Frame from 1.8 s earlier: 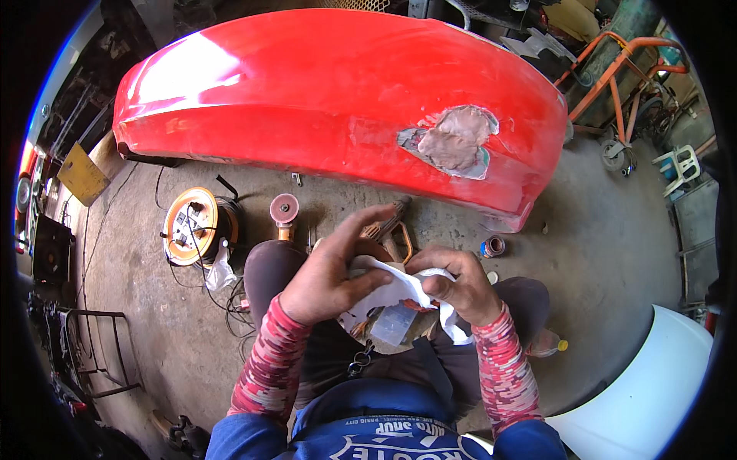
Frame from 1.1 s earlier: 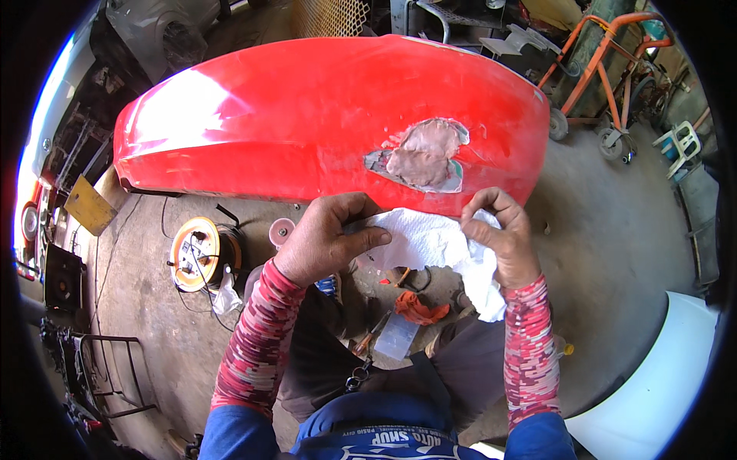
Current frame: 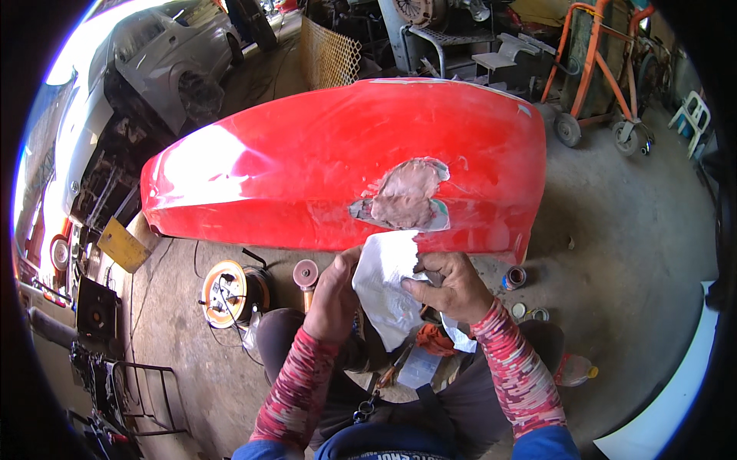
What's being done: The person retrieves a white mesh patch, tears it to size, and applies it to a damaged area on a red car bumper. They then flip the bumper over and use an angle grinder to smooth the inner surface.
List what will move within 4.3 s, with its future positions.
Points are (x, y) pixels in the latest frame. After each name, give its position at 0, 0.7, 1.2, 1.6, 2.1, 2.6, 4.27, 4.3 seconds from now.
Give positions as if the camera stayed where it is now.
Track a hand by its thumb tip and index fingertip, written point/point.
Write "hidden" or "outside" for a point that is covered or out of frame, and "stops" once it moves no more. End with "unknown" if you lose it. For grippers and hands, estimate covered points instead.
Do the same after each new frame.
white mesh patch: (387, 285) (403, 251) (408, 204) (410, 201) (409, 200) (412, 192) (416, 200) (416, 200)
long white mesh strip: (458, 331) (447, 301) (442, 278) (447, 241) hidden hidden (456, 226) (451, 226)
left hand: (348, 258)/(377, 255) (376, 214)/(371, 210) (391, 181)/(391, 165) (391, 173)/(389, 163) (396, 171)/(389, 164) (404, 211)/(422, 179) (419, 226)/(411, 174) (417, 226)/(408, 174)
right hand: (408, 284)/(406, 275) (429, 241)/(429, 235) (443, 210)/(453, 206) (431, 218)/(454, 193) (414, 214)/(424, 178) (417, 215)/(428, 175) (437, 211)/(445, 171) (435, 212)/(440, 172)

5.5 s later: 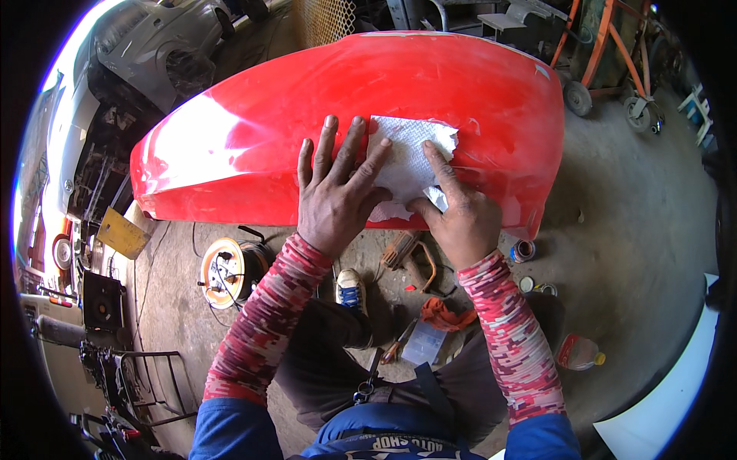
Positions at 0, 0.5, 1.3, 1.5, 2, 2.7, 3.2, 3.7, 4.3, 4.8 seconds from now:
long white mesh strip: (436, 200) (443, 196) (446, 194) (446, 195) (458, 193) (458, 252) (458, 257) (446, 190) hidden hidden
left hand: (385, 193)/(389, 139) (366, 179)/(383, 138) (376, 182)/(384, 143) (373, 179)/(381, 135) (416, 201)/(418, 139) (440, 186)/(446, 134) (435, 181)/(443, 129) (427, 190)/(422, 129) (408, 184)/(384, 116) (415, 200)/(394, 136)
right hand: (416, 204)/(429, 145) (422, 197)/(432, 143) (424, 190)/(439, 141) (422, 191)/(439, 140) (440, 185)/(453, 134) (447, 185)/(468, 132) (445, 188)/(466, 133) (447, 188)/(442, 140) (459, 177)/(454, 131) (455, 185)/(448, 138)

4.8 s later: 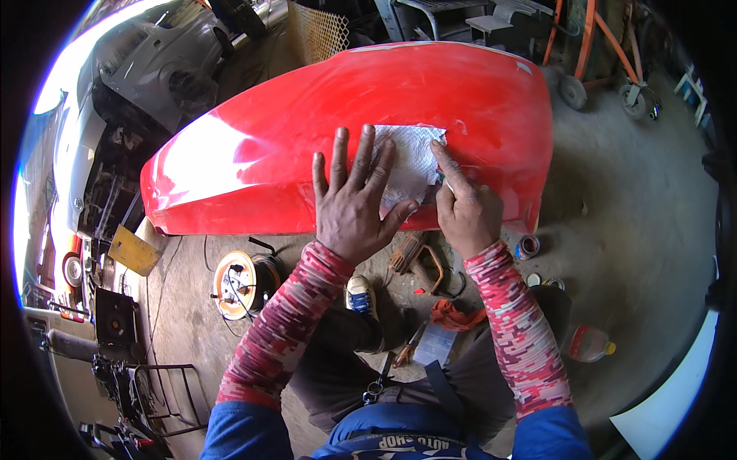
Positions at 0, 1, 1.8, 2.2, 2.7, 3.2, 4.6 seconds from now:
long white mesh strip: hidden hidden (441, 193) (451, 238) (456, 242) (457, 244) (448, 188)
left hand: (410, 200)/(387, 143) (399, 198)/(373, 138) (388, 189)/(350, 122) (400, 189)/(356, 122) (409, 183)/(353, 120) (416, 177)/(349, 119) (386, 180)/(344, 125)
right hand: (447, 184)/(436, 140) (426, 202)/(421, 143) (417, 192)/(440, 137) (443, 168)/(471, 129) (444, 171)/(467, 132) (443, 171)/(457, 138) (416, 191)/(469, 125)

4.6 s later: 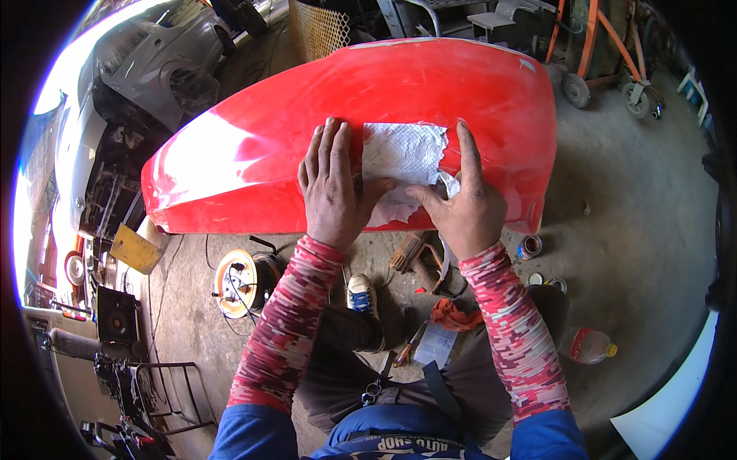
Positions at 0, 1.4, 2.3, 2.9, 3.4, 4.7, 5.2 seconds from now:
long white mesh strip: (449, 187) (453, 259) (483, 223) (483, 225) (478, 227) (400, 234) hidden
right hand: (416, 190)/(470, 123) (421, 194)/(457, 127) (494, 147)/(521, 124) (494, 146)/(520, 125) (484, 150)/(511, 126) (405, 231)/(373, 196) (404, 232)/(373, 200)

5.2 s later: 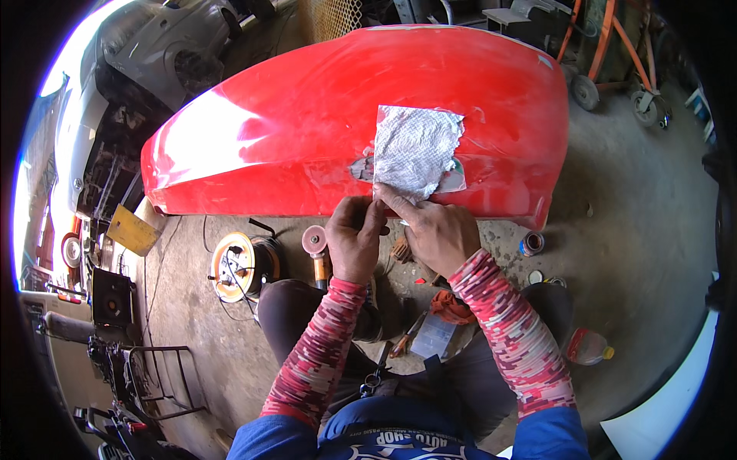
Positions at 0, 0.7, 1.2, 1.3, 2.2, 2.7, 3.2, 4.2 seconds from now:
long white mesh strip: hidden hidden (445, 300) (444, 299) (453, 291) (478, 278) (461, 262) (481, 249)
small white mesh scrap: hidden (382, 220) (402, 264) (393, 247) (414, 202) (448, 187) stops
left hand: (379, 201)/(379, 204) (374, 228)/(370, 224) (384, 265)/(376, 258) (376, 249)/(367, 242) (401, 195)/(402, 188) (437, 175)/(440, 172) (436, 169)/(431, 143) (425, 179)/(417, 126)
right hand: (413, 220)/(383, 185) (411, 229)/(382, 184) (412, 229)/(386, 181) (409, 229)/(384, 183) (422, 227)/(429, 224) (453, 201)/(472, 204) (443, 186)/(467, 191) (475, 173)/(482, 179)

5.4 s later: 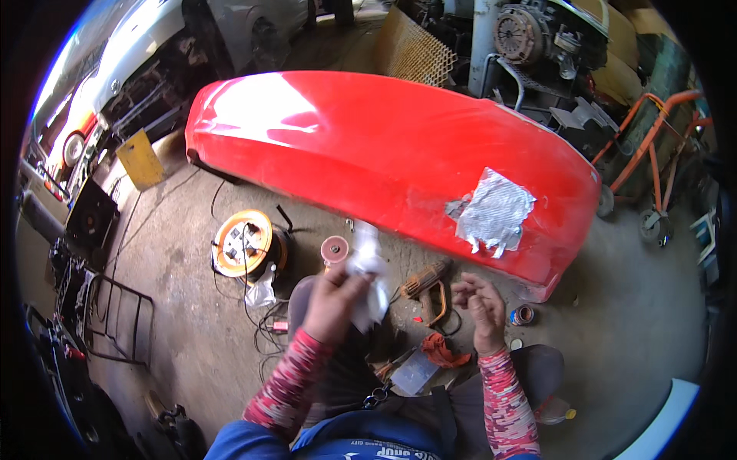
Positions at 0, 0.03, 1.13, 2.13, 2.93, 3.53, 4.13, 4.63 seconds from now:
red car bumper: (397, 159) (397, 159) (397, 159) (365, 143) (333, 143) (311, 134) (330, 139) (322, 148)
white mesh patch: (495, 209) (495, 209) (495, 209) (495, 209) (523, 231) (543, 231) (534, 284) (588, 301)
long white mesh strip: (367, 276) (347, 266) (300, 306) stops
left hand: (373, 280)/(379, 270) (347, 271)/(352, 261) (259, 290)/(260, 286) (209, 257)/(221, 245) (278, 198)/(298, 179) (270, 199)/(290, 177) (257, 210)/(283, 189) (312, 212)/(336, 194)
right hand: (472, 295)/(466, 274) (475, 295)/(470, 277) (559, 291)/(558, 266) (477, 106)/(476, 102) (420, 73)/(438, 96) (404, 33)/(428, 59) (367, 53)/(422, 69) (353, 60)/(409, 53)

